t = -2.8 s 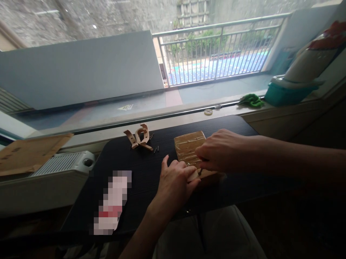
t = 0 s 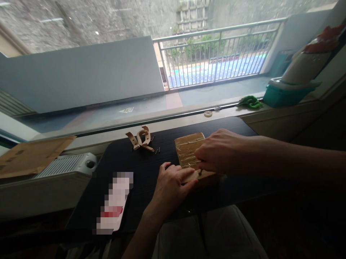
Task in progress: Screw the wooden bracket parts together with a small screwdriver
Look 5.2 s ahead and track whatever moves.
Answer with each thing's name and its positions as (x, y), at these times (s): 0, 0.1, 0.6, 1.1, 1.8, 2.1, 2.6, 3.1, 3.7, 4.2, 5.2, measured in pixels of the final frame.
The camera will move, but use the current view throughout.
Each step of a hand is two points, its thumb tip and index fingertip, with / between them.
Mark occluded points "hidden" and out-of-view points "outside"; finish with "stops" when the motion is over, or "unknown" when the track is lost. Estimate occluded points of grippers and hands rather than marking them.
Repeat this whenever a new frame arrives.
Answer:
small black-handled screwdriver: (201, 170) (203, 168) (201, 170) (201, 167) (202, 171) (203, 168) (201, 170) (201, 171) (201, 169) (204, 163) (202, 170)
right hand: (206, 161)/(209, 165) (208, 167)/(210, 168) (206, 164)/(211, 167) (207, 161)/(208, 165) (210, 167)/(210, 169) (208, 168)/(204, 167) (207, 164)/(210, 165) (205, 171)/(206, 174) (209, 168)/(207, 172) (207, 163)/(212, 163) (208, 168)/(213, 173)

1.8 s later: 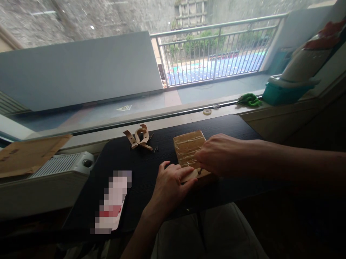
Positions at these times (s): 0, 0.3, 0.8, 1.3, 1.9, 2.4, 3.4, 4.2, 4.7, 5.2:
small black-handled screwdriver: (201, 170) (202, 167) (200, 169) (199, 171) (199, 168) (202, 162) (201, 169) (218, 153) (228, 157) (220, 158)
curved wooden bracket assembly: (195, 174) (194, 174) (194, 174) (194, 175) (193, 175) (194, 174) (198, 174) (201, 171) stops
left hand: (194, 180)/(196, 172) (194, 179)/(195, 171) (195, 180)/(195, 171) (194, 180)/(196, 172) (194, 180)/(195, 171) (194, 180)/(194, 173) (198, 176)/(195, 175) stops
right hand: (209, 166)/(209, 169) (207, 167)/(202, 166) (205, 163)/(209, 164) (203, 171)/(205, 173) (208, 168)/(205, 171) (206, 162)/(210, 162) (207, 167)/(211, 172) (217, 157)/(217, 155) (225, 156)/(228, 160) (217, 156)/(220, 160)

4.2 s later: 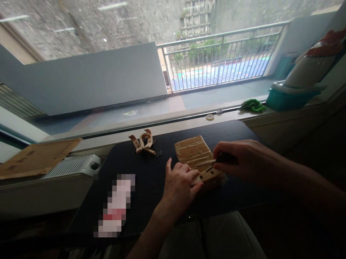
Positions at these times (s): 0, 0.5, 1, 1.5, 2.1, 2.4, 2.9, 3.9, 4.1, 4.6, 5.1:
small black-handled screwdriver: (221, 159) (231, 163) (223, 164) (213, 168) (205, 165) (207, 167) (204, 176) hidden hidden hidden (201, 173)
curved wooden bracket assembly: (204, 176) (205, 175) (205, 175) (203, 177) (201, 179) (200, 178) (204, 178) (196, 180) (197, 179) stops
right hand: (219, 163)/(219, 161) (227, 162)/(231, 166) (219, 162)/(223, 166) (210, 165)/(213, 169) (199, 162)/(205, 166) (206, 171)/(210, 171) (203, 167)/(209, 168) (209, 179)/(212, 182) (206, 173)/(209, 179) (205, 177)/(207, 180) (206, 171)/(210, 170)

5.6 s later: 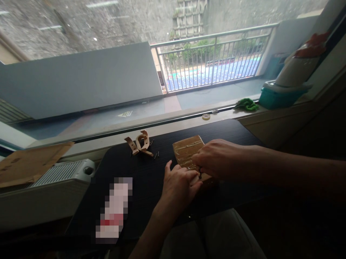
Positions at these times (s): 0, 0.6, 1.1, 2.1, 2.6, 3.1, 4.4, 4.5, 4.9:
left hand: (201, 182)/(199, 180) (201, 181)/(198, 181) (201, 182)/(199, 180) (200, 182)/(198, 182) (201, 182)/(200, 178) (200, 182)/(198, 180) (200, 182)/(199, 179) (201, 183)/(199, 179) (193, 186)/(190, 170)
right hand: (204, 171)/(205, 174) (204, 172)/(203, 174) (209, 173)/(208, 172) (204, 171)/(204, 173) (207, 170)/(208, 169) (205, 163)/(209, 168) (202, 170)/(206, 174) (200, 164)/(207, 168) (207, 169)/(206, 170)

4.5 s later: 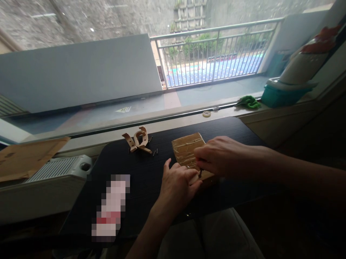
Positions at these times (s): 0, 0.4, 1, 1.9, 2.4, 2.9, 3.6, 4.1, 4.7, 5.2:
small black-handled screwdriver: (201, 170) (203, 170) (200, 174) (203, 173) (202, 171) (211, 164) (224, 155) (220, 160) (227, 149) (215, 141)
curved wooden bracket assembly: (197, 177) (194, 177) (195, 178) (194, 178) (195, 178) (191, 180) (198, 174) (197, 173) (208, 159) (193, 167)
taped cardboard box: (192, 156) (192, 156) (192, 156) (192, 156) (192, 156) (192, 156) (195, 160) (195, 158) (190, 158) (183, 159)
left hand: (200, 182)/(198, 178) (192, 185)/(190, 168) (195, 183)/(195, 176) (194, 183)/(194, 174) (195, 183)/(194, 175) (194, 183)/(193, 180) (189, 188)/(174, 160) (198, 189)/(188, 164) (177, 170)/(176, 165) (192, 180)/(180, 167)
right hand: (200, 163)/(207, 167) (208, 169)/(207, 170) (206, 166)/(212, 170) (208, 172)/(205, 170) (207, 170)/(207, 171) (204, 179)/(204, 182) (228, 154)/(221, 155) (218, 164)/(213, 157) (224, 155)/(216, 152) (209, 142)/(203, 147)

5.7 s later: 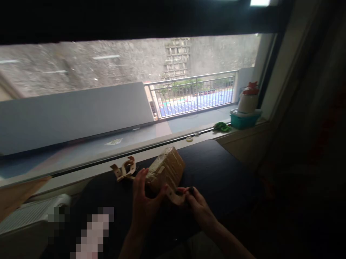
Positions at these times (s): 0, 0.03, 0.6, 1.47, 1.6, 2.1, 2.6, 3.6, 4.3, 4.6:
small black-handled screwdriver: (191, 191) (187, 192) (181, 195) (173, 201) (174, 203) (175, 205) (177, 207) (179, 207) (181, 207) (179, 204)
curved wooden bracket assembly: (172, 196) (173, 195) (166, 195) (166, 189) (167, 190) (163, 195) (165, 194) (170, 201) stops
taped cardboard box: (166, 171) (168, 169) (165, 171) (171, 176) (173, 178) (175, 179) (174, 179) (174, 181) (174, 181) (173, 177)
left hand: (165, 187)/(150, 172) (166, 188)/(153, 172) (164, 189)/(149, 178) (171, 195)/(157, 189) (172, 198)/(158, 191) (170, 201)/(158, 192) (171, 200)/(159, 191) (173, 203)/(159, 192) (173, 200)/(158, 190) (162, 193)/(160, 186)
right hand: (187, 192)/(179, 193) (185, 193)/(178, 194) (188, 200)/(181, 189) (179, 209)/(172, 205) (182, 211)/(174, 208) (175, 218)/(172, 213) (175, 211)/(173, 203) (180, 213)/(174, 200) (179, 211)/(174, 204) (178, 212)/(175, 199)

